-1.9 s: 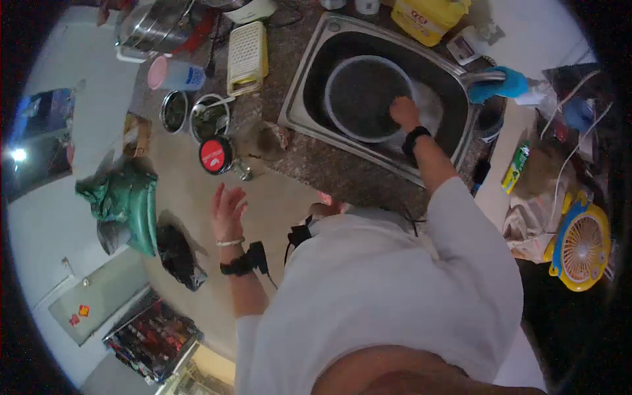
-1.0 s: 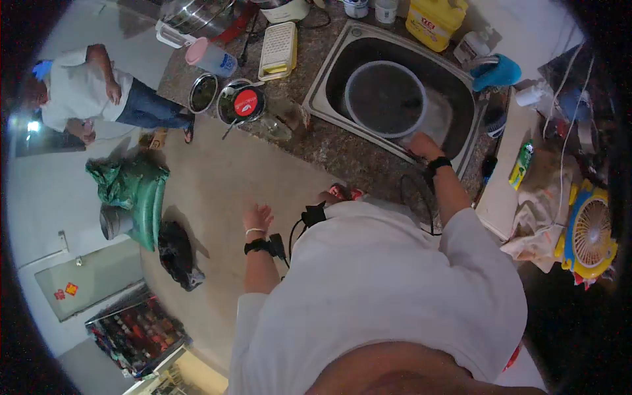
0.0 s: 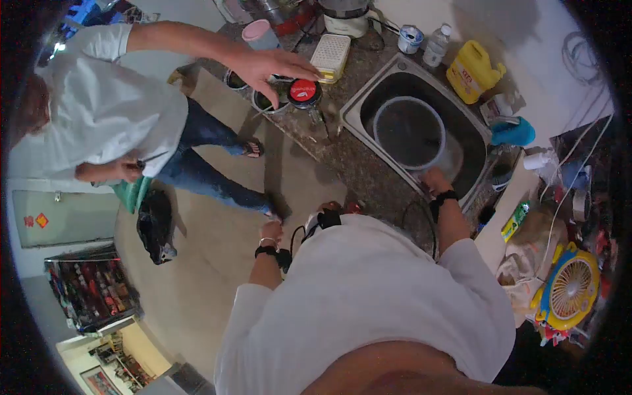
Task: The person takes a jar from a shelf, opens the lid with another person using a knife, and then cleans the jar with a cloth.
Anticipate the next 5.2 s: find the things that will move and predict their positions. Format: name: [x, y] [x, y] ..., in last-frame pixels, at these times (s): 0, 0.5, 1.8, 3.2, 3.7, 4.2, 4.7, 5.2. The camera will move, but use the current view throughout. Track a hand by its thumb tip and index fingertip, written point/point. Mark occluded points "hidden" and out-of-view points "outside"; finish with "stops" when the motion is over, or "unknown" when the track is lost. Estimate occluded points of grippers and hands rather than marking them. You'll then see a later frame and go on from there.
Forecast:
left hand: [276, 222]/[279, 222] [281, 222]/[284, 223] [282, 216]/[284, 216] [285, 224]/[287, 225] [286, 224]/[288, 224] [301, 206]/[298, 195] [280, 201]/[287, 204] [285, 200]/[289, 202]
right hand: [421, 176]/[424, 178] [420, 176]/[425, 181] [420, 177]/[425, 185] [420, 178]/[426, 183] [422, 175]/[424, 175] [400, 163]/[399, 161] [439, 152]/[435, 161] [484, 145]/[495, 144]

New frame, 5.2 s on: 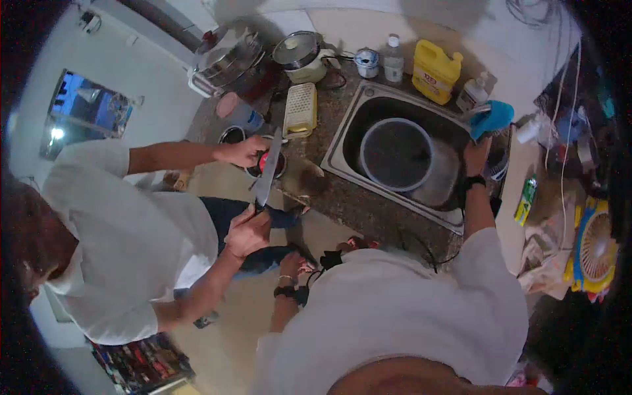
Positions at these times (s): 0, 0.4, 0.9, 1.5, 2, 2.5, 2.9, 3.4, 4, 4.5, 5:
left hand: [297, 253]/[302, 254] [300, 258]/[300, 260] [295, 260]/[297, 260] [304, 260]/[305, 261] [313, 270]/[312, 269] [312, 273]/[312, 272] [313, 271]/[313, 271] [312, 272]/[312, 271] [312, 271]/[310, 271] [311, 272]/[311, 270] [314, 229]/[313, 223]
right hand: [471, 140]/[482, 134] [451, 124]/[447, 123] [467, 138]/[482, 135] [478, 151]/[481, 146] [405, 186]/[407, 190] [411, 192]/[410, 187] [410, 193]/[409, 189] [409, 189]/[410, 189] [406, 190]/[407, 192] [406, 190]/[409, 191] [336, 184]/[332, 184]

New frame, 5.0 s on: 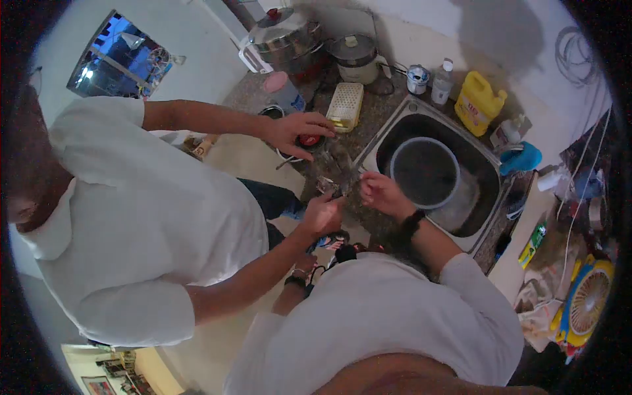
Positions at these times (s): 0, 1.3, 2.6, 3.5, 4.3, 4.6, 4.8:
left hand: [335, 220]/[335, 214] [338, 157]/[337, 155] [318, 264]/[317, 263] [318, 265]/[317, 264] [319, 270]/[317, 264] [322, 264]/[318, 260] [324, 260]/[320, 257]
right hand: [371, 180]/[366, 179] [419, 204]/[419, 208] stops

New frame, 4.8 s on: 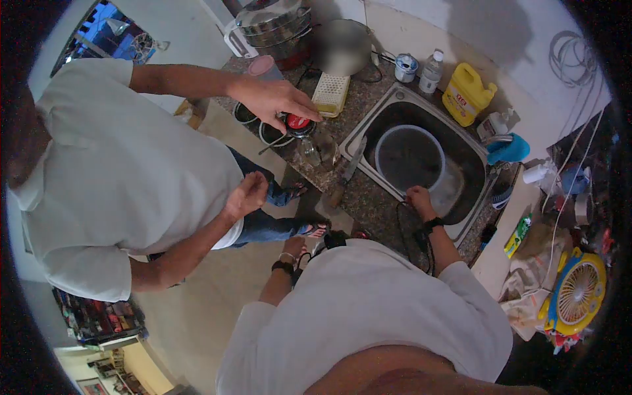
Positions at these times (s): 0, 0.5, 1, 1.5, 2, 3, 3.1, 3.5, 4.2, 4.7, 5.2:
red and black jar lid: [299, 122] [299, 122] [299, 122] [299, 122] [301, 119] [266, 143] [266, 145] [244, 155] [223, 112] [238, 104] [235, 101]
left hand: [307, 248]/[303, 245] [313, 207]/[315, 204] [356, 198]/[354, 197] [302, 197]/[291, 190] [310, 131]/[297, 104] [239, 140]/[274, 129] [241, 141]/[272, 132] [227, 154]/[247, 146] [224, 125]/[220, 118] [233, 113]/[230, 108] [214, 119]/[216, 119]
right hand: [406, 191]/[406, 191] [409, 192]/[408, 192] [409, 191]/[409, 192] [408, 191]/[408, 194] [411, 192]/[410, 195] [412, 193]/[411, 195] [413, 193]/[411, 194] [415, 194]/[414, 196] [420, 200]/[419, 203] [424, 216]/[420, 221] [492, 160]/[494, 166]

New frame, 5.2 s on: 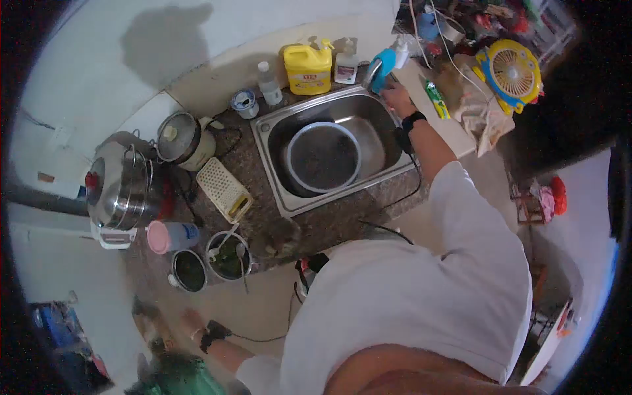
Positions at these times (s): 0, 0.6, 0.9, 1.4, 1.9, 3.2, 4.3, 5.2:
blue cloth: [382, 68] [384, 71] [283, 190] [251, 254] [255, 231] [253, 249] [262, 226] [257, 232]
left hand: [182, 313]/[182, 310] [279, 262]/[245, 258] [288, 240]/[245, 237] [286, 239]/[252, 235] [291, 234]/[259, 234] [294, 253]/[267, 236] [301, 231]/[265, 220] [292, 241]/[250, 225]
right hand: [382, 89]/[385, 90] [403, 64]/[393, 58] [289, 164]/[276, 166] [252, 245]/[243, 248] [262, 232]/[257, 222] [262, 243]/[250, 240] [270, 228]/[267, 215] [265, 229]/[257, 220]

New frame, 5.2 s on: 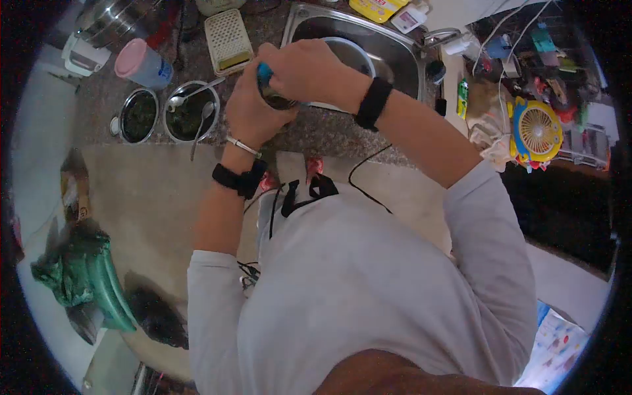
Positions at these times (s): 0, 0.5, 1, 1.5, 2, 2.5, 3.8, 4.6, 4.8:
clear glass jar: [278, 93] [283, 97] [282, 94] [283, 97] [289, 96] stops
blue cloth: [265, 72] [312, 118] [336, 112] [344, 110] [345, 107] [347, 114] [290, 58] [267, 77] [267, 79]
left hand: [296, 105]/[263, 60] [303, 100]/[263, 70] [297, 105]/[259, 78] [294, 111]/[259, 80] [286, 123]/[253, 91] [340, 129]/[335, 107] [307, 112]/[267, 83] [304, 113]/[263, 85] [305, 111]/[262, 84]
right hand: [278, 74]/[275, 59] [296, 78]/[310, 80] [352, 85]/[340, 78] [356, 87]/[347, 74] [349, 87]/[339, 71] [349, 85]/[334, 79] [285, 56]/[278, 45] [276, 79]/[262, 77] [275, 77]/[264, 72]

